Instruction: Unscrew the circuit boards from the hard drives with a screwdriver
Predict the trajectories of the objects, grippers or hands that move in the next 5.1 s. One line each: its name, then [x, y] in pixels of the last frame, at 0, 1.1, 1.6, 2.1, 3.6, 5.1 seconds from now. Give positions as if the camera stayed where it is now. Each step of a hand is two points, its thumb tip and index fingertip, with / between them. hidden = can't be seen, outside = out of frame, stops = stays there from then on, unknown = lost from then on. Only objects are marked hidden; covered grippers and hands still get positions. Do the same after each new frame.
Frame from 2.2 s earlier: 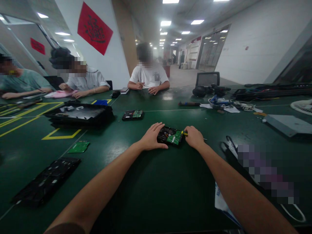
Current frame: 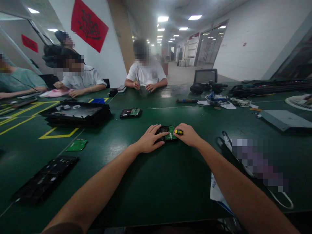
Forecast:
yellow and black screwdriver: [179, 132] [180, 132] [179, 131] [179, 131] [182, 124] [184, 118]
right hand: [175, 134]/[175, 133] [176, 133]/[175, 133] [174, 133]/[175, 132] [175, 132]/[175, 132] [180, 125]/[179, 121] [178, 122]/[185, 110]

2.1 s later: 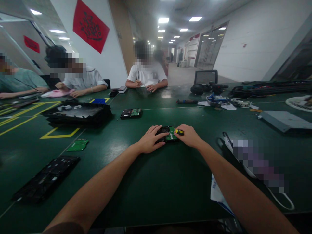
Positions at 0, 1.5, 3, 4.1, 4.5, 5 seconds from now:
yellow and black screwdriver: [180, 132] [182, 124] [184, 118] stops
right hand: [175, 133]/[176, 132] [181, 126]/[180, 122] [179, 122]/[186, 110] [179, 123]/[184, 109] stops

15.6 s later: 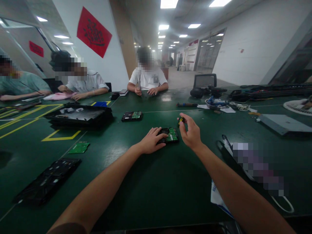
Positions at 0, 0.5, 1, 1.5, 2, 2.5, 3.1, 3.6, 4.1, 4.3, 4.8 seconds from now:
left hand: [165, 145]/[168, 137] [171, 144]/[168, 136] [170, 144]/[170, 135] stops

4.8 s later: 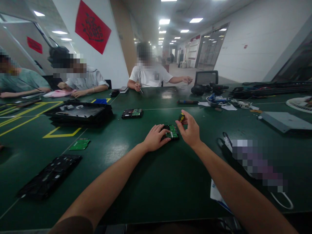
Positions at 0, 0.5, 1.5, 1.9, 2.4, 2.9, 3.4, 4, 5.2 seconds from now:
right hand: [178, 122]/[182, 110] [179, 122]/[182, 110] [180, 122]/[183, 110] [179, 122]/[183, 109] [181, 122]/[184, 109] [180, 122]/[183, 110] [180, 122]/[183, 110] [180, 122]/[182, 111] [179, 112]/[179, 112]

